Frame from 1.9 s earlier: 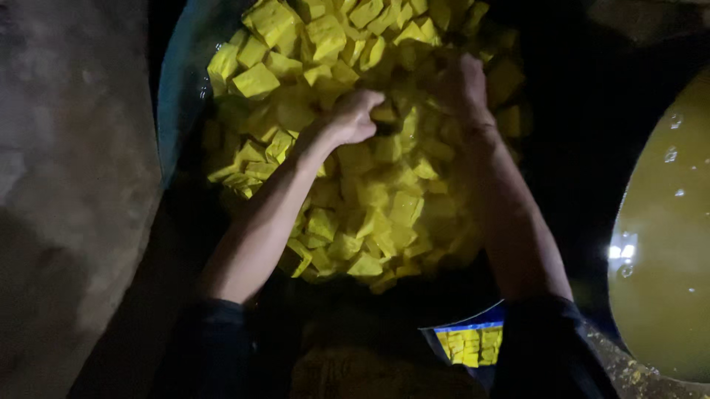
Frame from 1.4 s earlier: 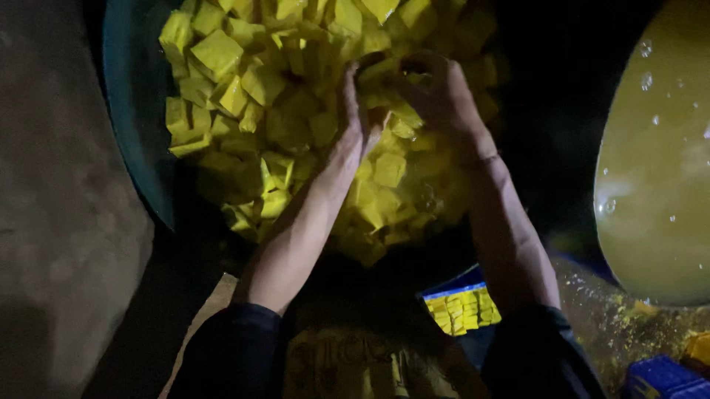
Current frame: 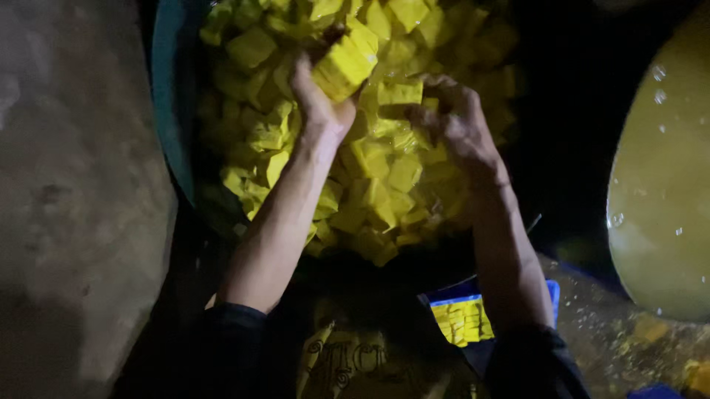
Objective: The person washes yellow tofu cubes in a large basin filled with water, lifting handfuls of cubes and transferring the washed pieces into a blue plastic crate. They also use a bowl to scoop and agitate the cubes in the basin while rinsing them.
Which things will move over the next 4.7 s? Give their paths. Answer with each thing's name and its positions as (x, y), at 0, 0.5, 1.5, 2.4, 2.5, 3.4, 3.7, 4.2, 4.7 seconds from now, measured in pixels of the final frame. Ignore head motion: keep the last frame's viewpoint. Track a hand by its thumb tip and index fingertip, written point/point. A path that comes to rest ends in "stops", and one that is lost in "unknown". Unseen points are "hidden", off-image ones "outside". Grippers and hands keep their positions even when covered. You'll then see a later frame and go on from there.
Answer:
stack of yellow tofu cubes: (345, 62) (474, 177) (394, 309) hidden hidden hidden hidden hidden hidden
stack of yellow tofu cubes: hidden hidden hidden hidden hidden (398, 99) (410, 104) (339, 50) (306, 50)
left hand: (304, 51)/(335, 38) (454, 137)/(467, 141) (486, 223)/(485, 204) (411, 157)/(416, 139) (415, 146)/(418, 128) (382, 74)/(396, 66) (395, 80)/(420, 73) (307, 41)/(330, 27) (270, 49)/(289, 25)
right hand: (415, 113)/(408, 97) (480, 193)/(539, 168) (392, 285)/(396, 283) (465, 157)/(474, 138) (474, 128)/(486, 106) (453, 113)/(453, 100) (423, 108)/(426, 91) (441, 148)/(440, 138) (347, 70)/(347, 57)

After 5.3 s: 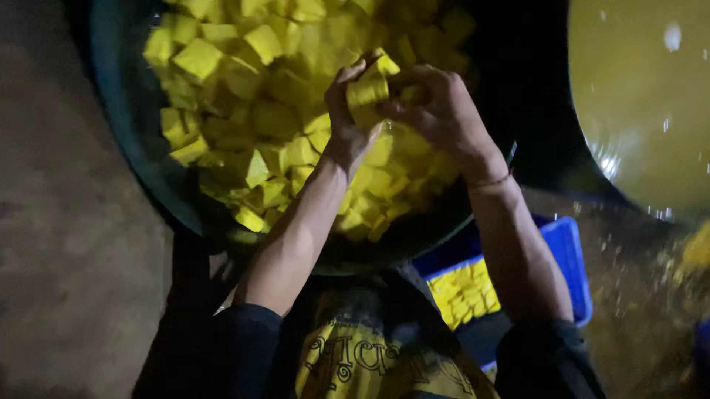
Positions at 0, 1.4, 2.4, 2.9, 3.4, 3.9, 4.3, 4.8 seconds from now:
stack of yellow tofu cubes: (373, 91) (438, 324) hidden hidden hidden hidden hidden hidden
stack of yellow tofu cubes: hidden hidden hidden (350, 91) (358, 72) (293, 41) (266, 53) (296, 50)
left hand: (360, 74)/(375, 60) (461, 165)/(454, 168) (366, 106)/(365, 93) (356, 96)/(334, 71) (352, 64)/(344, 53) (250, 50)/(276, 16) (232, 62)/(242, 34) (262, 59)/(275, 34)
right hand: (384, 106)/(387, 82) (437, 296)/(462, 300) (420, 84)/(422, 64) (383, 64)/(380, 50) (363, 60)/(365, 32) (389, 98)/(385, 80) (358, 94)/(352, 76) (389, 106)/(354, 82)

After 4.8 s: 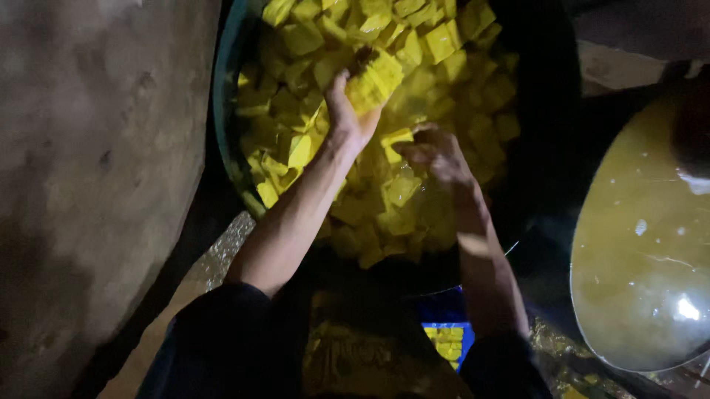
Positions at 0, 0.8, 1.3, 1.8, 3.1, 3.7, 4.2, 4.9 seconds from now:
stack of yellow tofu cubes: (373, 80) (510, 326) (405, 337) hidden hidden hidden hidden hidden
stack of yellow tofu cubes: hidden hidden hidden hidden (410, 139) (441, 133) (386, 71) (357, 75)
left hand: (343, 71)/(363, 60) (514, 283)/(528, 281) (492, 299)/(490, 290) (395, 218)/(409, 204) (414, 136)/(426, 130) (417, 109)/(440, 104) (356, 45)/(381, 37) (323, 59)/(343, 44)
right hand: (433, 161)/(412, 130) (502, 349)/(528, 295) (406, 322)/(411, 329) (511, 347)/(517, 345) (466, 116)/(456, 109) (468, 130)/(468, 114) (444, 168)/(444, 153) (395, 129)/(399, 100)

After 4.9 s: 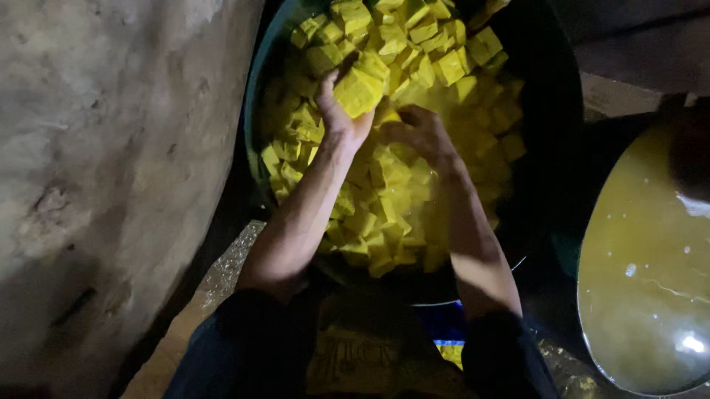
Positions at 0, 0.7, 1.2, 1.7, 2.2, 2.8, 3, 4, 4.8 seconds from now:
stack of yellow tofu cubes: (362, 85) (493, 224) outside (366, 386) hidden hidden hidden hidden hidden
stack of yellow tofu cubes: hidden hidden hidden hidden hidden hidden (418, 173) (429, 145) (380, 100)
left hand: (334, 71)/(351, 59) (480, 192)/(501, 193) (489, 379)/(465, 345) (488, 265)/(473, 257) (380, 213)/(388, 202) (411, 171)/(428, 157) (409, 167)/(430, 154) (413, 126)/(432, 123) (356, 90)/(373, 79)
right hand: (391, 128)/(395, 106) (500, 238)/(528, 213) outside (379, 353)/(395, 368) (449, 239)/(456, 222) (464, 161)/(470, 147) (433, 131)/(443, 118) (443, 145)/(449, 132) (379, 157)/(389, 146)

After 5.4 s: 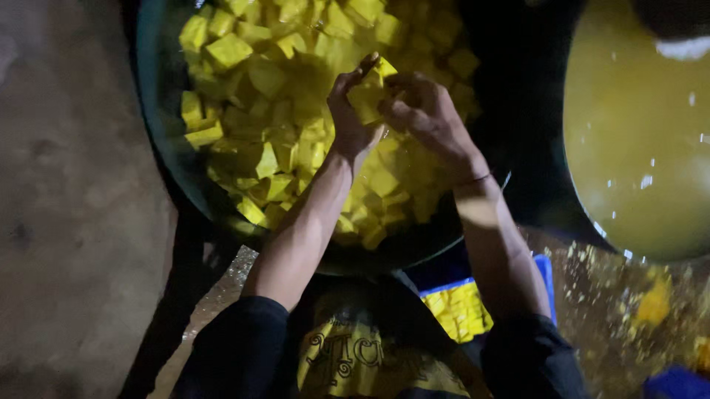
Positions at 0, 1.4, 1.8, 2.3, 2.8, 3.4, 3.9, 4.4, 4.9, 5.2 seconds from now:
stack of yellow tofu cubes: (372, 91) (442, 303) hidden hidden hidden hidden hidden hidden hidden hidden
stack of yellow tofu cubes: hidden hidden hidden hidden hidden (314, 93) (367, 89) (273, 52) (250, 54) (295, 65)
left hand: (352, 74)/(374, 57) (418, 165)/(424, 152) (367, 195)/(382, 180) (369, 151)/(386, 132) (309, 123)/(327, 103) (311, 98)/(319, 75) (343, 70)/(357, 56) (235, 41)/(255, 27) (213, 55)/(230, 27) (265, 60)/(277, 45)
right hand: (385, 106)/(385, 87) (432, 281)/(448, 275) (474, 183)/(491, 160) (406, 136)/(415, 120) (326, 84)/(335, 82) (354, 98)/(355, 95) (360, 85)/(364, 58) (366, 154)/(360, 142) (291, 138)/(283, 115) (354, 107)/(348, 93)

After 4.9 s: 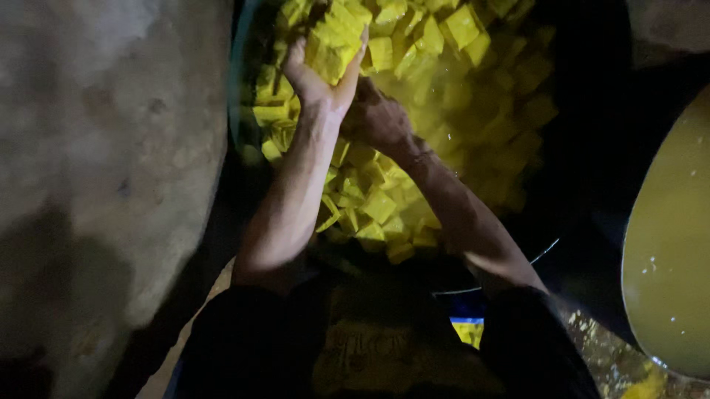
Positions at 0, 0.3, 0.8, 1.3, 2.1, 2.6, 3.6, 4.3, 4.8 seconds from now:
stack of yellow tofu cubes: (336, 41) (375, 63) (497, 183) outside (458, 351) hidden hidden hidden hidden
stack of yellow tofu cubes: hidden hidden hidden hidden hidden hidden (389, 83) (426, 90) (345, 40)
left hand: (302, 33)/(326, 10) (348, 51)/(363, 39) (479, 143)/(494, 146) (547, 363)/(544, 342) (475, 199)/(481, 187) (390, 153)/(394, 147) (392, 88)/(396, 58) (408, 66)/(429, 56) (308, 20)/(327, 1)
right hand: (346, 131)/(346, 108) (424, 126)/(420, 108) (512, 198)/(561, 166) outside/(530, 371) (457, 327)/(475, 335) (448, 169)/(448, 160) (444, 44)/(438, 25) (428, 91)/(435, 70) (451, 90)/(436, 76)

